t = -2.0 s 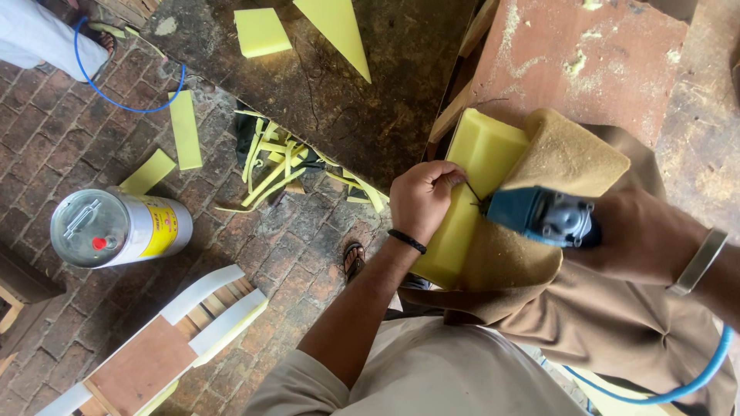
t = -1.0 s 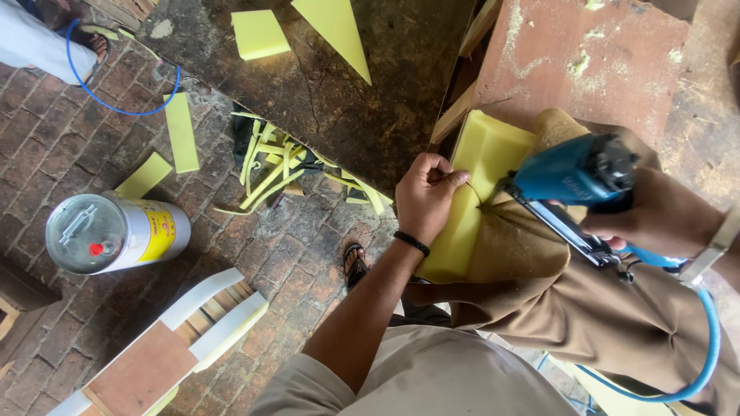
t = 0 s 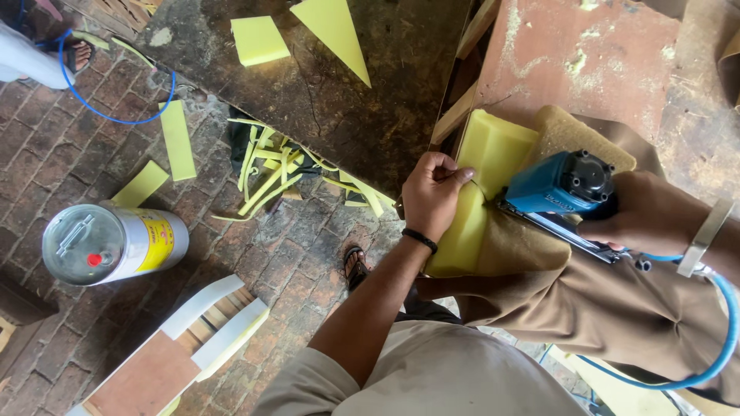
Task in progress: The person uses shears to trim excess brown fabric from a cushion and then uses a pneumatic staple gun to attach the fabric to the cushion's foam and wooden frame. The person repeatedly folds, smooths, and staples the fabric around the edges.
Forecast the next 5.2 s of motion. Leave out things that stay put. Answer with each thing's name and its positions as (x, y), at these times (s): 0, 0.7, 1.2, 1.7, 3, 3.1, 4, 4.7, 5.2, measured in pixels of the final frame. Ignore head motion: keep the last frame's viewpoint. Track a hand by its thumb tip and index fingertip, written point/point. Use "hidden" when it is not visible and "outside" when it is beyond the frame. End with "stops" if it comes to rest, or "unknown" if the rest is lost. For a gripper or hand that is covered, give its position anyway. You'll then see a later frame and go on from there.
blue pneumatic staple gun: (564, 199) (545, 199) (601, 52) (571, 72) (637, 71) stops
large metal shears: hidden hidden hidden hidden (700, 240) (698, 241) (671, 312) (527, 285) (614, 214)
brown fabric with tan backing: (584, 283) (584, 283) (584, 283) (584, 283) (590, 238) (580, 238) (599, 250) stops
black tufting thread: (480, 191) (480, 186) (480, 197) (456, 199) (664, 226) (664, 226) hidden (505, 195) hidden
left hand: (467, 170)/(450, 169) (470, 169)/(454, 169) (466, 177)/(450, 175) (444, 175)/(428, 170) (684, 316)/(679, 285) (673, 312)/(665, 285) (560, 213)/(584, 190) (497, 180)/(492, 181) (503, 146)/(501, 115)
right hand: (575, 229)/(595, 223) (563, 231)/(580, 223) (624, 104)/(628, 59) (583, 142)/(602, 105) (676, 268)/(691, 260) (684, 262)/(693, 262) (688, 356)/(650, 365) (532, 317)/(522, 348) (587, 266)/(569, 276)

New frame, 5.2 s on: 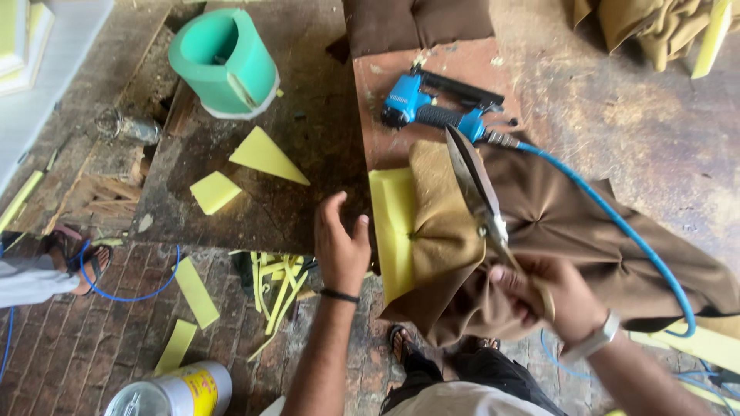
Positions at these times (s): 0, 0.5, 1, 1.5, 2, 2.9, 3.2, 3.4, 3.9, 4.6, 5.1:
blue pneumatic staple gun: (439, 106) (439, 106) (430, 92) (486, 110) (576, 146) (609, 148) (609, 148) (609, 148) (609, 148) (609, 148) (566, 155)
large metal shears: (491, 220) (481, 71) (497, 70) stops
brown fabric with tan backing: (538, 243) (533, 260) (512, 237) (511, 244) (511, 242) (580, 257) (505, 280) (482, 284) (467, 284) (448, 279) (441, 280)
left hand: (364, 213)/(343, 196) (394, 249)/(384, 247) (470, 221)/(459, 200) (468, 228)/(451, 197) (464, 229)/(437, 197) (613, 248)/(561, 237) (471, 325)/(446, 306) (437, 313)/(416, 295) (558, 235)/(529, 210) (528, 231)/(519, 226) (512, 233)/(505, 230)
right hand: (498, 273)/(501, 287) (495, 106)/(510, 92) (460, 129)/(453, 102) (532, 147)/(526, 128) (599, 178)/(599, 149) (634, 235)/(571, 208) (560, 223)/(522, 197) (532, 249)/(508, 216) (547, 223)/(535, 219) (549, 204)/(539, 199) (555, 195)/(566, 157)

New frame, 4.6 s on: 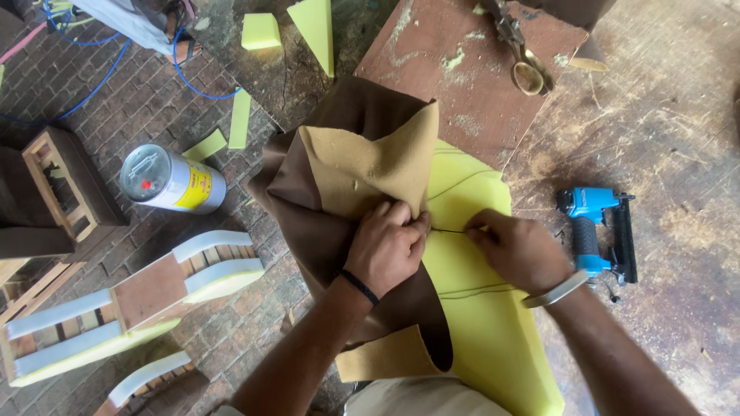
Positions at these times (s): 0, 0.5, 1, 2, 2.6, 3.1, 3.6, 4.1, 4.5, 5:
blue pneumatic staple gun: (595, 229) (590, 226) (587, 215) (479, 230) (502, 223) (465, 228) (509, 226) (472, 224) (550, 219) (577, 248)
brown fabric with tan backing: (353, 225) (351, 225) (356, 230) (364, 223) (363, 225) (356, 218) (367, 219) (363, 215) (369, 211) (370, 219)
black tufting thread: (449, 230) (429, 229) (430, 233) hidden hidden hidden hidden hidden (436, 223) (440, 230)
left hand: (425, 233)/(425, 226) (420, 229)/(418, 222) (419, 232)/(415, 225) (426, 225)/(432, 224) (421, 216)/(420, 221) (424, 218)/(424, 220) (431, 215)/(430, 218) (427, 211)/(431, 212) (424, 206)/(424, 207) (423, 217)/(418, 215)
right hand: (472, 231)/(473, 223) (547, 255)/(593, 231) (579, 246)/(596, 239) (499, 260)/(514, 248) (510, 253)/(527, 249) (501, 259)/(509, 257) (522, 255)/(545, 252) (495, 256)/(514, 251) (553, 249)/(565, 232) (564, 259)/(579, 235)

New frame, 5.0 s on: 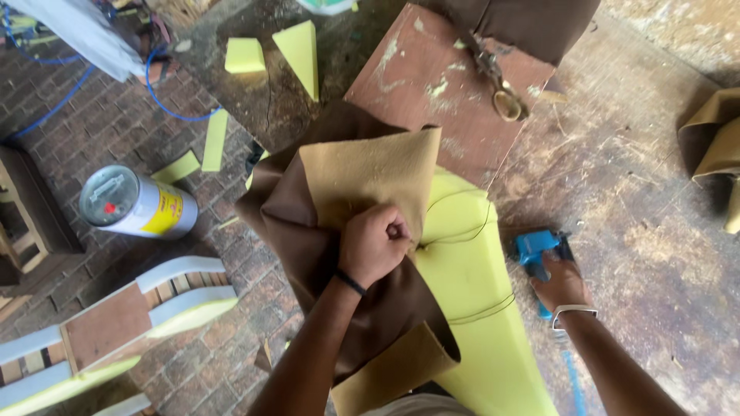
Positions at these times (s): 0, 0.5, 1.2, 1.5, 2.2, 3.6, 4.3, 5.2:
large metal shears: (491, 72) (498, 60) (536, 289) (542, 284) (524, 194) hidden hidden hidden
brown fabric with tan backing: (353, 237) (367, 235) (371, 235) (371, 235) (375, 250) (416, 250) (429, 294) (423, 292)
black tufting thread: (421, 246) (442, 237) (478, 209) (469, 202) hidden hidden hidden hidden
black tufting thread: hidden hidden hidden hidden hidden hidden (404, 202) (421, 181)
left hand: (404, 235)/(400, 232) (444, 247)/(437, 216) (465, 213)/(462, 210) (464, 206)/(462, 204) (334, 242)/(293, 229) (389, 180)/(418, 113) (406, 187)/(408, 199) (432, 162)/(429, 163)
right hand: (532, 272)/(544, 249) (496, 108)/(508, 93) (531, 337)/(550, 313) (543, 314)/(553, 308) (506, 208)/(508, 206) (439, 182)/(450, 173) (396, 220)/(408, 211) (456, 216)/(479, 211)

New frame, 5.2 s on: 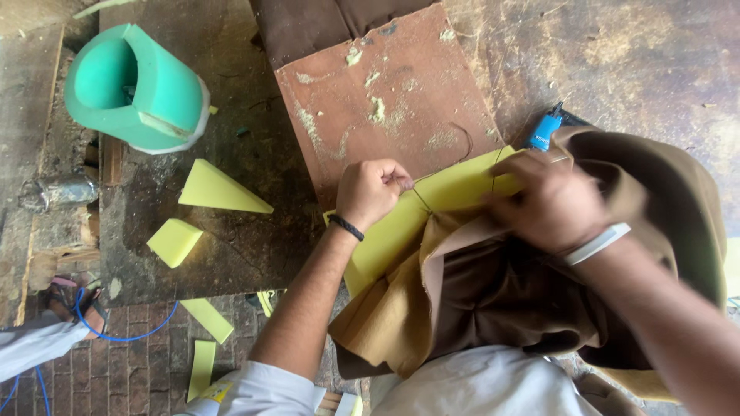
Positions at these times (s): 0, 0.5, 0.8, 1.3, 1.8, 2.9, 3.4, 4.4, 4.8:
blue pneumatic staple gun: (548, 128) (556, 138) (547, 137) (554, 133) (531, 232) (544, 241) (520, 246) (592, 233) (518, 208)
black tufting thread: (422, 200) (399, 203) (397, 206) (423, 196) (433, 201) (435, 195) (432, 192) (434, 186) (412, 173)
left hand: (411, 178)/(409, 181) (396, 181)/(395, 179) (393, 185)/(394, 183) (407, 172)/(406, 173) (416, 175)/(420, 179) (431, 170)/(428, 175) (432, 166)/(427, 171) (432, 164)/(425, 162) (421, 183)/(426, 189)
right hand: (492, 198)/(500, 174) (580, 177)/(579, 147) (558, 168)/(566, 134) (565, 188)/(582, 172) (530, 276)/(548, 274) (539, 292)/(552, 284) (522, 298)/(533, 300) (578, 283)/(593, 275) (520, 237)/(503, 214)

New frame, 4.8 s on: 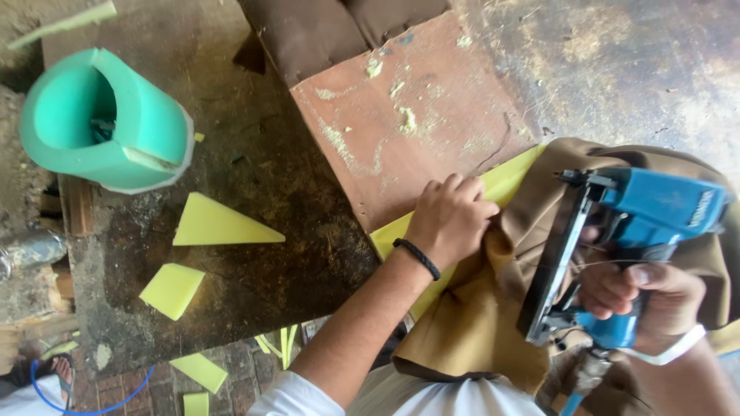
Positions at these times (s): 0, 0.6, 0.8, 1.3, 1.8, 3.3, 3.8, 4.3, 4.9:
blue pneumatic staple gun: (624, 240) (587, 221) (587, 220) (609, 222) (555, 205) (437, 242) (409, 233) (214, 203) (187, 212)
brown fabric with tan backing: (555, 266) (555, 266) (555, 266) (555, 266) (541, 285) (568, 265) stops
black tufting thread: (466, 200) (434, 185) stops
left hand: (481, 210)/(485, 215) (517, 263)/(494, 188) (507, 263)/(496, 179) (453, 278)/(448, 269) (497, 286)/(479, 274) (399, 284)/(367, 231) (350, 301)/(329, 248) (20, 138)/(27, 132) outside
right hand: (636, 272)/(593, 243) (571, 256)/(533, 212) (568, 257)/(525, 205) (598, 261)/(558, 212) (553, 257)/(561, 238) (430, 253)/(412, 233) (424, 220)/(399, 204) (232, 188)/(206, 177) (204, 194)/(200, 197)

